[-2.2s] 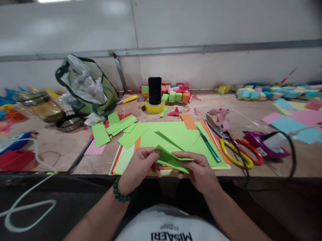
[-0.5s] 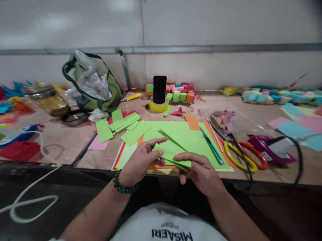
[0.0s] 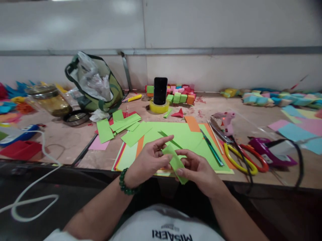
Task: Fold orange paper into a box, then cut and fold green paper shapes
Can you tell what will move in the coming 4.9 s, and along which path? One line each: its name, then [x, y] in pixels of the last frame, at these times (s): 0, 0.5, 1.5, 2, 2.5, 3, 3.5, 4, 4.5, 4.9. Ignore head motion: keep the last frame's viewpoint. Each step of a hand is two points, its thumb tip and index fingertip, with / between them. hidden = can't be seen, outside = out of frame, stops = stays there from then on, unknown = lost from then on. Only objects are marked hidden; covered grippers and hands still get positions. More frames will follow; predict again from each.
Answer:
green origami paper: [175, 163] [176, 160] [180, 168] [183, 175] [181, 176] [186, 176] [187, 179] [187, 182] [187, 179] [187, 177]
left hand: [177, 157]/[174, 137] [178, 151]/[190, 153] [175, 165]/[188, 157] [177, 170]/[186, 166] [177, 172]/[183, 171] [180, 173]/[191, 170] [180, 173]/[191, 175] [183, 172]/[187, 178] [184, 169]/[185, 184] [184, 171]/[184, 182]
right hand: [176, 170]/[173, 154] [174, 171]/[178, 150] [192, 165]/[190, 167] [190, 168]/[188, 168] [186, 170]/[185, 169] [185, 167]/[190, 171] [185, 165]/[190, 171] [188, 160]/[190, 168] [192, 155]/[192, 162] [192, 156]/[191, 162]

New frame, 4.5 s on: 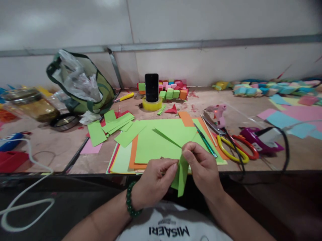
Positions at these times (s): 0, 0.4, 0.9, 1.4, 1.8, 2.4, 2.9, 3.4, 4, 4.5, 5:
green origami paper: [182, 174] [182, 173] [183, 171] [184, 169] [182, 164] [170, 157] [167, 162] [170, 168] [173, 177] [167, 171] [166, 172]
left hand: [178, 164]/[180, 179] [179, 167]/[180, 178] [186, 175]/[182, 184] [174, 182]/[170, 189] [180, 167]/[178, 170] [166, 154]/[160, 151] [173, 160]/[174, 166] [179, 171]/[175, 175] [178, 170]/[178, 182] [171, 162]/[172, 175] [173, 161]/[171, 174]
right hand: [185, 150]/[186, 157] [185, 151]/[185, 157] [190, 156]/[187, 161] [191, 147]/[190, 152] [187, 151]/[185, 156] [185, 158]/[189, 155] [183, 157]/[179, 156] [177, 160]/[179, 163] [176, 164]/[182, 168] [174, 158]/[173, 163] [172, 164]/[172, 165]

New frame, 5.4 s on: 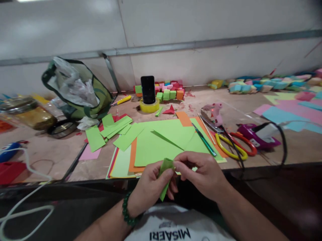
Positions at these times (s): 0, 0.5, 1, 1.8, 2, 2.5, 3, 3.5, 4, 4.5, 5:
green origami paper: [166, 175] [168, 175] [167, 152] [170, 154] [169, 151] [166, 152] [169, 151] [168, 152] stops
left hand: [176, 169]/[176, 178] [180, 172]/[178, 179] [159, 157]/[160, 148] [171, 173]/[167, 157] [177, 178]/[168, 158] [172, 177]/[167, 157] [171, 179]/[167, 160] [168, 174]/[166, 160] [167, 176]/[167, 159] [171, 179]/[167, 160] [167, 176]/[166, 161]
right hand: [174, 163]/[174, 168] [172, 158]/[173, 164] [176, 141]/[178, 135] [178, 144]/[181, 147] [174, 144]/[177, 145] [166, 148]/[172, 152] [179, 141]/[185, 145] [173, 145]/[179, 148] [169, 154]/[173, 155] [166, 150]/[178, 155] [172, 145]/[186, 152]

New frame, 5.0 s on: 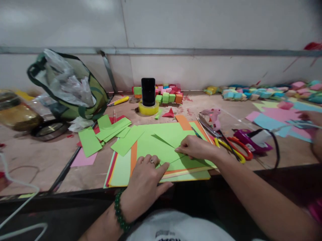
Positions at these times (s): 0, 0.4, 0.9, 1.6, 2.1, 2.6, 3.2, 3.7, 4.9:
green origami paper: [169, 158] [172, 156] [171, 156] [169, 158] [170, 157] [174, 152] [173, 147] [178, 154] [170, 156]
left hand: [170, 183]/[168, 167] [177, 187]/[171, 162] [176, 187]/[172, 163] [170, 191]/[169, 166] [172, 187]/[170, 169] [170, 157]/[165, 160] [169, 161]/[171, 164] [183, 169]/[172, 157] [173, 158]/[170, 153]
right hand: [173, 150]/[187, 156] [182, 156]/[196, 158] [173, 149]/[181, 150] [178, 156]/[190, 158] [175, 149]/[187, 153] [185, 144]/[192, 154] [174, 151]/[174, 136] [182, 156]/[176, 136] [179, 155]/[187, 131]

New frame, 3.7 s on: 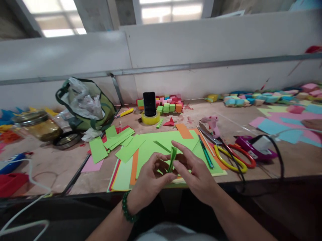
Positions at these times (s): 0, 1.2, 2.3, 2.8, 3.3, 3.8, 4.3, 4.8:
green origami paper: [172, 159] [166, 162] [166, 168] [166, 165] stops
left hand: [176, 174]/[168, 162] [168, 164]/[166, 159] [160, 160]/[164, 163] [157, 163]/[162, 158] [153, 172]/[159, 162] [155, 169]/[155, 168] [154, 171]/[152, 170] [157, 168]/[152, 166]
right hand: [175, 161]/[171, 143] [173, 160]/[181, 138] [176, 159]/[175, 145] [174, 156]/[168, 156] [164, 151]/[170, 157] [167, 155]/[172, 154] [171, 171]/[170, 159] [175, 160]/[173, 161]

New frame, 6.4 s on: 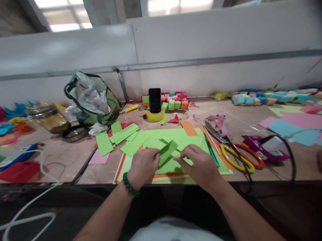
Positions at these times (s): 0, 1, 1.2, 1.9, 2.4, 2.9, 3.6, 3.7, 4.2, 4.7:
green origami paper: [167, 153] [164, 182] [162, 176] [170, 171] [176, 176] [175, 170] [176, 173] [176, 172] [172, 160] [172, 157]
left hand: [157, 154]/[160, 156] [161, 186]/[165, 155] [162, 178]/[157, 148] [156, 162]/[148, 140] [153, 181]/[176, 169] [166, 175]/[169, 169] [168, 179]/[169, 175] [169, 179]/[172, 172] [166, 171]/[163, 171] [168, 164]/[162, 167]
right hand: [177, 156]/[181, 160] [169, 191]/[169, 196] [175, 183]/[161, 178] [187, 170]/[178, 170] [190, 172]/[183, 180] [191, 168]/[180, 168] [188, 172]/[177, 168] [187, 172]/[176, 168] [183, 169]/[184, 171] [180, 160]/[181, 153]

